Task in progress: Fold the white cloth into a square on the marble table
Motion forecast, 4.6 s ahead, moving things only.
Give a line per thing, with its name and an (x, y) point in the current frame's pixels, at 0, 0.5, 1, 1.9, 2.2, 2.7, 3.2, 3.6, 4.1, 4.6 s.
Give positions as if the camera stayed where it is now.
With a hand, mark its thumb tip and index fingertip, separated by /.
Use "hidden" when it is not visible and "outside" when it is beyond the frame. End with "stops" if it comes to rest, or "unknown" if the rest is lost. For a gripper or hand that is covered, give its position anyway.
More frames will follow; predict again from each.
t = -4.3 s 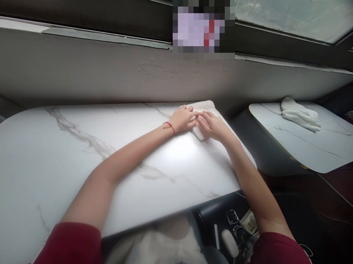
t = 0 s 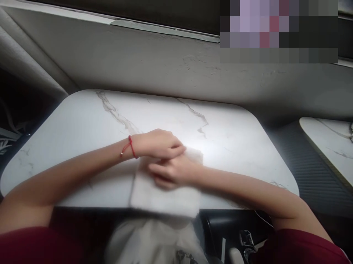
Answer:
folded white cloth: (167, 182) (144, 143) (138, 108) (124, 126) (127, 167) (93, 183) (55, 146) (112, 109) (139, 144) (169, 160)
left hand: (184, 151)/(166, 157) (159, 119)/(149, 124) (149, 104)/(139, 110) (148, 110)/(127, 121) (153, 139)/(131, 142) (126, 150)/(98, 163) (86, 129)/(78, 138) (121, 107)/(117, 107) (140, 133)/(141, 131) (170, 159)/(171, 149)
right hand: (154, 175)/(152, 171) (136, 129)/(131, 129) (126, 120)/(126, 115) (122, 127)/(121, 128) (107, 158)/(113, 160) (86, 192)/(85, 190) (65, 165)/(64, 163) (102, 123)/(102, 117) (117, 158)/(120, 146) (144, 181)/(146, 172)

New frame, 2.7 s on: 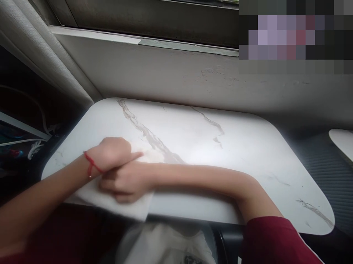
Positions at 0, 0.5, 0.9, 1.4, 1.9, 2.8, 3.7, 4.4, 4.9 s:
folded white cloth: (117, 185) (84, 148) (133, 115) (158, 151) (187, 168) (193, 119) (189, 121) (203, 161) (223, 183)
left hand: (146, 156)/(121, 167) (109, 133)/(101, 141) (141, 114)/(136, 113) (160, 140)/(160, 138) (188, 168)/(189, 157) (187, 109)/(188, 110) (187, 112)/(188, 111) (204, 151)/(207, 147) (229, 170)/(230, 168)
right hand: (111, 193)/(109, 190) (92, 166)/(90, 164) (123, 128)/(123, 122) (138, 163)/(140, 151) (162, 187)/(163, 179) (195, 122)/(187, 120) (194, 122)/(191, 113) (208, 164)/(207, 151) (230, 181)/(233, 166)

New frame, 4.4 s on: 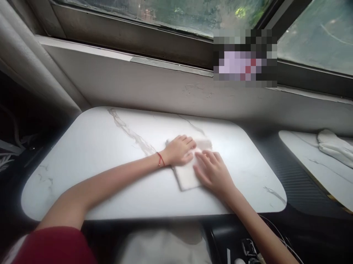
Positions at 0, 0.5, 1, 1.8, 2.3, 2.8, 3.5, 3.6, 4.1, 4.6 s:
folded white cloth: (191, 164) (209, 181) (210, 182) (237, 186) (247, 160) (223, 131) (225, 137) (227, 144) (223, 176) (205, 137)
left hand: (191, 155)/(193, 151) (212, 170)/(213, 168) (211, 169)/(213, 167) (238, 176)/(237, 174) (251, 151)/(246, 149) (222, 123)/(222, 123) (225, 129)/(225, 129) (225, 135)/(225, 136) (230, 159)/(221, 157) (208, 135)/(205, 133)
right hand: (195, 166)/(194, 155) (214, 179)/(215, 166) (214, 178)/(215, 166) (244, 180)/(240, 175) (253, 153)/(249, 153) (228, 130)/(223, 125) (231, 132)/(227, 133) (231, 134)/(230, 140) (230, 155)/(234, 163) (222, 144)/(212, 136)

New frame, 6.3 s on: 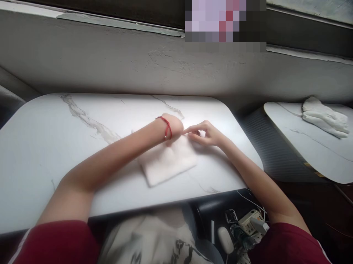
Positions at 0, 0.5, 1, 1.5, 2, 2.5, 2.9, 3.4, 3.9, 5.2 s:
folded white cloth: (167, 157) (149, 112) (153, 114) (142, 138) (122, 167) (94, 141) (95, 116) (92, 120) (52, 178) (85, 163)
right hand: (189, 135)/(182, 137) (172, 130)/(165, 121) (166, 127)/(164, 118) (166, 130)/(154, 121) (151, 147)/(138, 145) (114, 148)/(100, 142) (104, 131)/(97, 120) (100, 134)/(92, 126) (69, 198)/(47, 188) (109, 167)/(118, 168)

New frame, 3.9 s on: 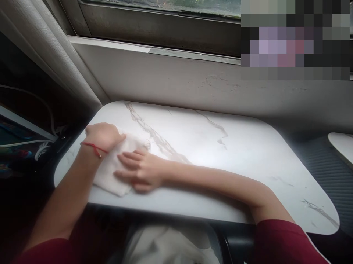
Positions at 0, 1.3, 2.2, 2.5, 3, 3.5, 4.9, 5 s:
folded white cloth: (119, 165) (148, 159) (164, 145) (169, 122) (167, 119) (174, 160) (182, 131) (178, 126)
left hand: (125, 136)/(116, 142) (156, 143)/(148, 148) (160, 134)/(161, 133) (159, 133)/(161, 128) (159, 134)/(162, 126) (166, 148)/(166, 152) (172, 150)/(178, 142) (170, 147)/(176, 138)
right hand: (130, 185)/(116, 172) (168, 166)/(173, 169) (163, 154)/(164, 148) (169, 130)/(169, 128) (173, 126)/(168, 122) (179, 154)/(177, 157) (181, 138)/(187, 136) (181, 133)/(183, 130)

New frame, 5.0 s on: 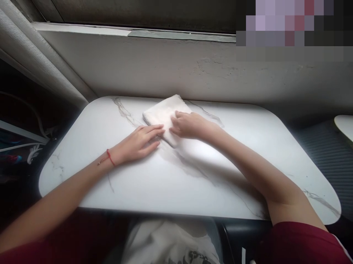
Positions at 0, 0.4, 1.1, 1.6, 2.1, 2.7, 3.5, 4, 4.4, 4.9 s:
folded white cloth: (168, 120) (167, 116) (201, 187) (193, 138) (202, 118) (251, 195) (225, 129) (234, 115) (245, 116) (322, 191)
left hand: (159, 143)/(166, 133) (156, 138)/(163, 128) (172, 177)/(182, 180) (166, 152)/(175, 143) (192, 128)/(193, 126) (244, 189)/(232, 186) (229, 141)/(228, 134) (234, 122)/(233, 115) (244, 125)/(242, 115) (297, 196)/(299, 184)
right hand: (172, 128)/(175, 123) (177, 121)/(176, 122) (189, 171)/(191, 178) (188, 153)/(193, 151) (209, 127)/(203, 120) (257, 182)/(266, 198) (233, 129)/(229, 130) (237, 121)/(233, 112) (254, 119)/(248, 115) (327, 190)/(316, 199)

